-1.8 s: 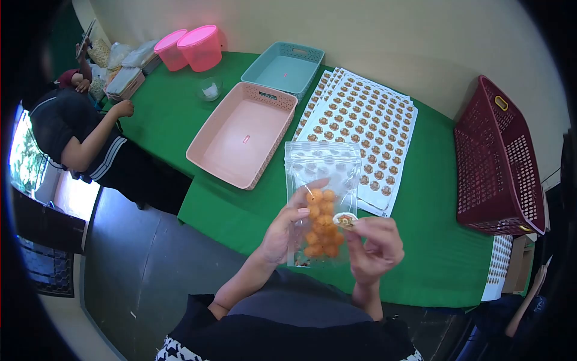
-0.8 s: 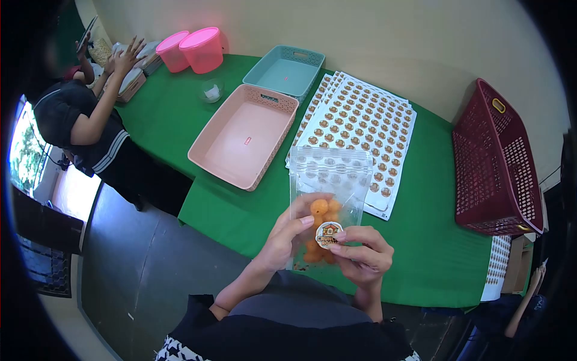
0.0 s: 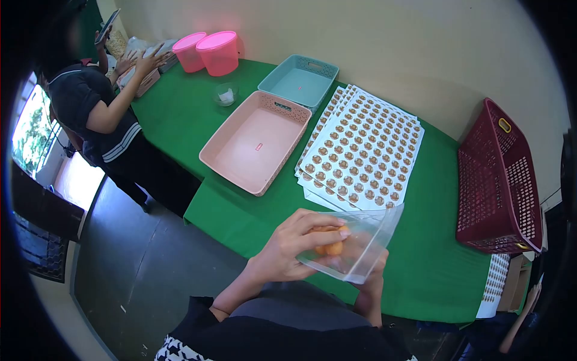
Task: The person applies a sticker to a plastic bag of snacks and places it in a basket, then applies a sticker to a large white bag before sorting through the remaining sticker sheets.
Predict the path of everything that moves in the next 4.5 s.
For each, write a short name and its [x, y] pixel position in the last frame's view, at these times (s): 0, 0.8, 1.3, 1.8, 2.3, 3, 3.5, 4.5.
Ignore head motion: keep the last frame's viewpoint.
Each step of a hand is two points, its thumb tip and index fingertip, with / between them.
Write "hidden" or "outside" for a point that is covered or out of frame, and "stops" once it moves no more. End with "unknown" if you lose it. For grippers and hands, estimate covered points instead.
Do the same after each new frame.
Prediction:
clear zip bag of orange snacks: [347, 242] [317, 206] [317, 208] [319, 213] [318, 215] [320, 218] [321, 220] [339, 223]
round logo sticker: hidden [322, 228] [323, 228] [323, 234] [322, 235] [322, 237] [324, 239] [337, 242]
left hand: [334, 255]/[345, 234] [312, 216]/[320, 197] [312, 215]/[320, 198] [308, 216]/[317, 199] [307, 217]/[319, 202] [308, 218]/[321, 206] [311, 221]/[324, 208] [329, 221]/[342, 212]
right hand: [332, 257]/[334, 246] [320, 254]/[317, 237] [323, 254]/[322, 236] [332, 249]/[333, 232] [336, 251]/[336, 231] [333, 252]/[332, 233] [329, 255]/[327, 238] [327, 261]/[336, 255]

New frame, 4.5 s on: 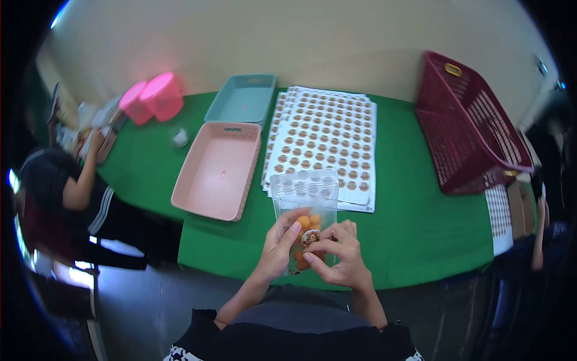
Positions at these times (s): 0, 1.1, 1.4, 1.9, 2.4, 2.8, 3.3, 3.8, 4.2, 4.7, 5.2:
clear zip bag of orange snacks: [306, 221] [315, 295] [326, 305] [412, 318] [409, 335] [432, 309] [453, 230] [401, 250] [420, 250] [417, 252] [432, 251]
round logo sticker: [310, 238] [305, 305] [313, 315] hidden hidden hidden hidden hidden [421, 262] hidden hidden
left hand: [295, 222]/[306, 210] [323, 275]/[321, 280] [332, 282]/[330, 290] [403, 345]/[422, 299] [417, 324]/[412, 325] [439, 299]/[441, 297] [451, 272]/[451, 228] [397, 246]/[396, 241] [403, 247]/[395, 234] [410, 240]/[412, 233] [430, 236]/[429, 236]
right hand: [307, 259]/[313, 251] [329, 285]/[330, 279] [354, 304]/[347, 292] [399, 351]/[419, 309] [416, 328]/[419, 316] [443, 306]/[446, 303] [450, 259]/[452, 242] [411, 245]/[408, 240] [436, 234]/[432, 233] [441, 234]/[442, 220] [434, 234]/[433, 232]

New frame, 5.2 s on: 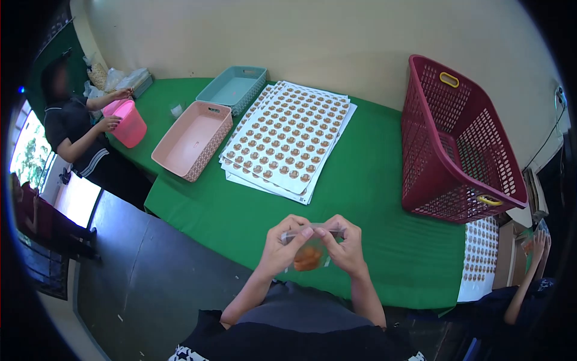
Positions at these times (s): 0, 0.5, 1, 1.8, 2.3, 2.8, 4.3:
clear zip bag of orange snacks: [309, 248] [318, 228] [307, 211] [316, 220] [314, 221] [306, 228] [322, 234]
round logo sticker: hidden hidden [316, 228] [315, 238] [313, 238] [311, 244] hidden
left hand: [307, 229]/[309, 229] [313, 242]/[308, 231] [314, 251]/[308, 212] [309, 234]/[310, 227] [306, 236]/[305, 226] [306, 254]/[296, 227] [328, 254]/[325, 217]
right hand: [318, 230]/[321, 229] [316, 244]/[317, 228] [327, 250]/[322, 229] [320, 234]/[324, 234] [312, 244]/[319, 236] [308, 244]/[310, 234] [343, 286]/[327, 232]

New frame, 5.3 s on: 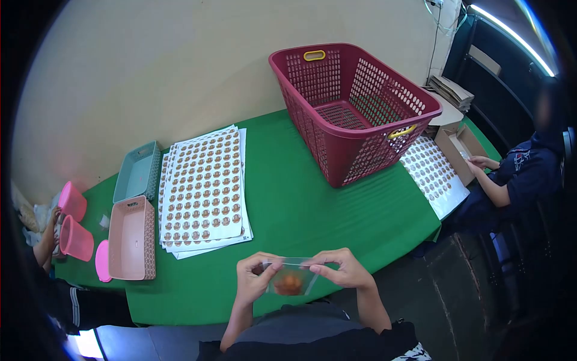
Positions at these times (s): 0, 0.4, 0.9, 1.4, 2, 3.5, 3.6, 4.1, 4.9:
clear zip bag of orange snacks: [291, 276] [288, 257] [285, 292] [320, 265] [337, 234] [391, 67] [385, 67] [376, 112] [363, 145]
round logo sticker: hidden hidden [280, 308] [308, 287] [352, 244] [421, 65] [407, 61] hidden hidden
left hand: [277, 263]/[278, 262] [309, 296]/[295, 247] [268, 282]/[273, 277] [300, 290]/[301, 279] [351, 249]/[340, 251] [413, 73]/[407, 72] [402, 67]/[398, 67] [405, 108]/[388, 119] [320, 252]/[318, 250]
right hand: [312, 267]/[307, 265] [302, 268]/[302, 264] [283, 285]/[284, 280] [340, 254]/[331, 254] [350, 239]/[350, 237] [426, 66]/[420, 59] [412, 59]/[406, 60] [396, 102]/[401, 106] [388, 232]/[379, 233]

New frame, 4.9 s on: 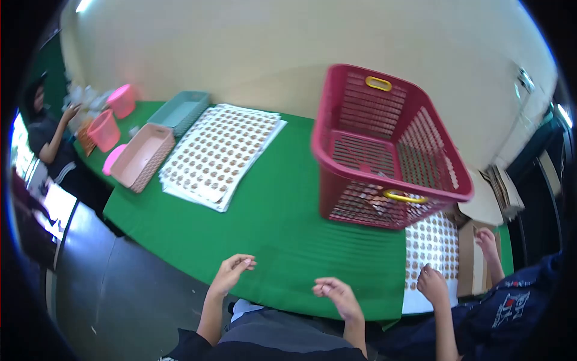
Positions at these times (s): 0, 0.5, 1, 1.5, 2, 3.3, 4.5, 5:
large sticker sheet with white back: [219, 152] [219, 152] [219, 152] [219, 152] [219, 151] [92, 276] [173, 151] [159, 142]
torn sticker scrap: hidden hidden hidden hidden hidden hidden [97, 162] [125, 174]
left hand: [248, 256]/[252, 254] [118, 280]/[123, 276] [97, 297]/[100, 294] [97, 247]/[101, 245] [120, 204]/[124, 204] [185, 195]/[191, 188] [123, 194]/[126, 173] [124, 186]/[123, 173]
right hand: [324, 287]/[317, 282] [186, 284]/[185, 279] [157, 256]/[161, 251] [185, 193]/[190, 181] [189, 186]/[191, 183] unknown

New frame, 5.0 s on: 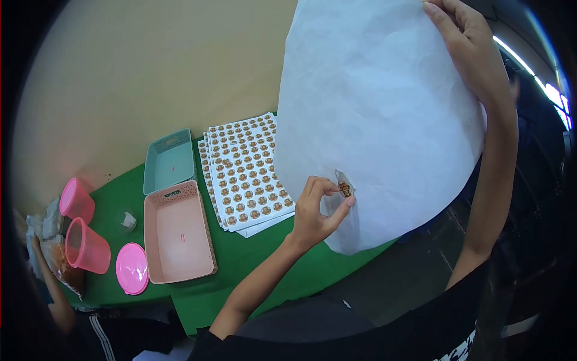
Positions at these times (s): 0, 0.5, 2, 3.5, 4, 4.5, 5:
large sticker sheet with white back: [379, 122] [384, 127] [364, 130] [307, 222] [293, 206] stops
torn sticker scrap: [344, 186] [345, 185] [258, 238] hidden hidden [265, 287] [265, 286]
left hand: [350, 200]/[335, 191] [340, 195]/[338, 198] [252, 234]/[261, 230] [221, 276]/[233, 290] [251, 283]/[245, 285] [265, 278]/[253, 282] [265, 277]/[252, 281]
right hand: [432, 10]/[432, 22] [433, 19]/[434, 31] [378, 40]/[380, 41] [319, 264]/[319, 262] [229, 161]/[236, 158] [229, 155]/[231, 154] [227, 158]/[229, 155]

